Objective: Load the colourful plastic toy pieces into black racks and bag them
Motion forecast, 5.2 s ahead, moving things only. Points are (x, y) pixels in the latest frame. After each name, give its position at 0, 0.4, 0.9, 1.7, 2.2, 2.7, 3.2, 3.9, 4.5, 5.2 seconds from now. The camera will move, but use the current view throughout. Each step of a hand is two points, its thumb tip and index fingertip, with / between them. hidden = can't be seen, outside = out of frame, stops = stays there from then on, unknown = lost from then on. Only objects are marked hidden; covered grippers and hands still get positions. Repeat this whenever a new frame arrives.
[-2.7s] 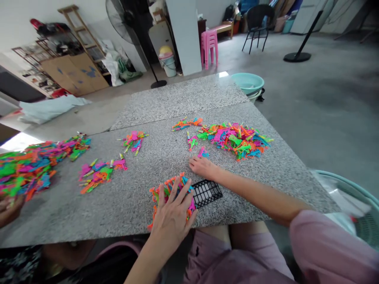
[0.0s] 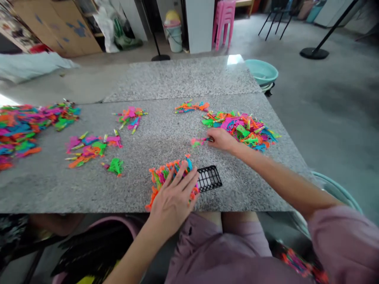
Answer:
green and pink plastic toy gun: (200, 141) (211, 177) (199, 182) (199, 184) (214, 167) (202, 165) (198, 169) (192, 168) hidden hidden
orange plastic toy gun: hidden hidden hidden hidden hidden hidden hidden hidden (259, 143) (199, 181)
left hand: (198, 193)/(201, 177) (199, 193)/(200, 178) (197, 192)/(198, 176) (194, 192)/(198, 173) (197, 192)/(199, 174) (197, 191)/(199, 174) (197, 191)/(200, 174) (198, 188)/(201, 173) (200, 191)/(202, 174) (198, 192)/(200, 169)
right hand: (210, 142)/(209, 143) (205, 192)/(206, 190) (203, 190)/(203, 188) (201, 193)/(202, 194) (212, 176)/(212, 175) (195, 172)/(194, 168) (197, 171)/(193, 169) (203, 171)/(197, 163) (248, 153)/(253, 154) (205, 190)/(203, 184)

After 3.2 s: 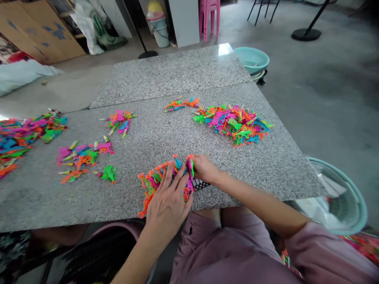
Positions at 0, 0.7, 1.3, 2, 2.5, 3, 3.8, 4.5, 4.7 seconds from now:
orange plastic toy gun: hidden hidden (250, 136) (193, 180) (191, 183) (192, 180) stops
blue and green plastic toy gun: hidden hidden hidden (240, 135) (240, 135) (240, 135) (231, 180) (255, 213) (249, 214)
left hand: (189, 191)/(191, 174) (190, 188)/(193, 173) (192, 191)/(193, 173) (191, 192)/(191, 169) (193, 194)/(194, 171) (196, 186)/(193, 176) (217, 197)/(209, 172) (256, 220)/(245, 205) (248, 221)/(245, 223)
right hand: (191, 169)/(187, 168) (196, 170)/(190, 162) (241, 147)/(246, 147) (200, 188)/(198, 182) (208, 179)/(201, 173) (243, 134)/(233, 128) (220, 194)/(221, 189) (256, 215)/(259, 219) (248, 219)/(253, 226)

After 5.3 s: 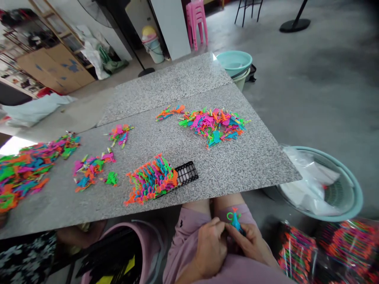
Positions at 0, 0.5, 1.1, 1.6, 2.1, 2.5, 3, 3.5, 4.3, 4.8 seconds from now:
blue and green plastic toy gun: (235, 221) (226, 205) (216, 192) (183, 159) (170, 163) (170, 165) hidden hidden hidden hidden
blue and green plastic toy gun: (214, 138) (214, 138) (214, 138) (214, 138) (214, 138) (214, 138) (215, 139) (189, 170) (184, 176) (178, 175)
left hand: (220, 236)/(228, 240) (230, 216)/(230, 217) (217, 193)/(215, 202) (173, 184)/(173, 169) (170, 181)/(169, 162) (170, 181)/(175, 167) (171, 180)/(173, 166) (172, 182)/(174, 165) (173, 181)/(173, 164) (172, 184)/(176, 166)
right hand: (225, 226)/(232, 243) (225, 213)/(231, 227) (224, 211)/(227, 207) (186, 167)/(182, 164) (178, 167)/(172, 164) (176, 168)/(173, 167) (226, 138)/(223, 141) (185, 184)/(187, 182) (186, 183)/(187, 183) (184, 184)/(183, 181)

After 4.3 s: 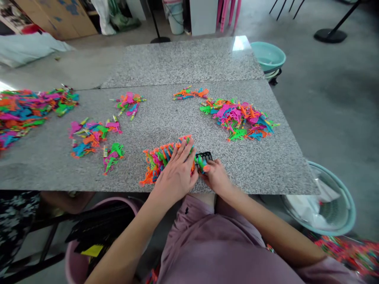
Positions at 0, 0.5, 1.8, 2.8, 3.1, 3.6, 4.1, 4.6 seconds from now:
blue and green plastic toy gun: (201, 164) (196, 162) (193, 166) hidden hidden hidden hidden hidden
green plastic toy gun: (238, 134) (238, 134) (230, 145) (191, 150) (192, 150) (192, 153) hidden hidden
pink and green plastic toy gun: hidden hidden hidden (225, 122) (225, 122) (227, 130) (220, 133) (208, 164)
left hand: (196, 168)/(198, 149) (193, 171)/(200, 153) (197, 177)/(195, 169) (197, 175)/(196, 166) (193, 173)/(199, 163) (195, 174)/(197, 162) (196, 176)/(201, 160) (196, 173)/(201, 161)
right hand: (201, 172)/(201, 172) (198, 172)/(197, 169) (236, 139)/(231, 142) (194, 157)/(191, 151) (193, 158)/(188, 151) (224, 143)/(217, 141) (224, 136)/(224, 135) (200, 173)/(203, 171)

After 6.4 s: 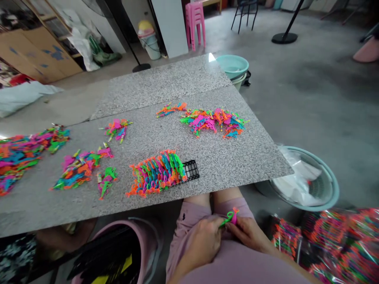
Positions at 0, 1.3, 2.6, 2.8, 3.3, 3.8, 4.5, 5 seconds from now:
pink and green plastic toy gun: (230, 219) (215, 198) (187, 172) (184, 173) (182, 172) stops
orange and blue plastic toy gun: hidden hidden hidden hidden hidden hidden (214, 152) (186, 160)
right hand: (226, 224)/(233, 236) (226, 204)/(225, 202) (190, 180)/(190, 175) (190, 178)/(189, 174) (187, 178)/(186, 173) (212, 151)/(204, 146) (215, 148)/(213, 151) (185, 165)/(182, 162)

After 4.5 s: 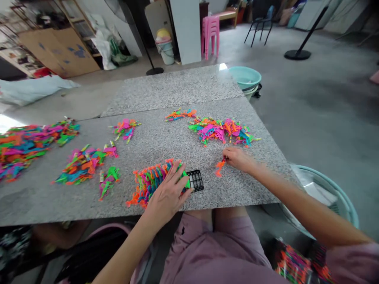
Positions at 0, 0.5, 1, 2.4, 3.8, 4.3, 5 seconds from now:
orange and blue plastic toy gun: (221, 164) (192, 169) hidden hidden hidden hidden hidden
blue and green plastic toy gun: hidden hidden hidden (205, 181) (218, 216) (218, 181) (192, 180)
left hand: (190, 189)/(190, 182) (189, 188)/(190, 184) (187, 187)/(192, 179) (203, 199)/(199, 174) (226, 228)/(225, 231) (194, 184)/(197, 177) (186, 183)/(192, 169)
right hand: (223, 160)/(221, 163) (190, 175)/(187, 171) unknown

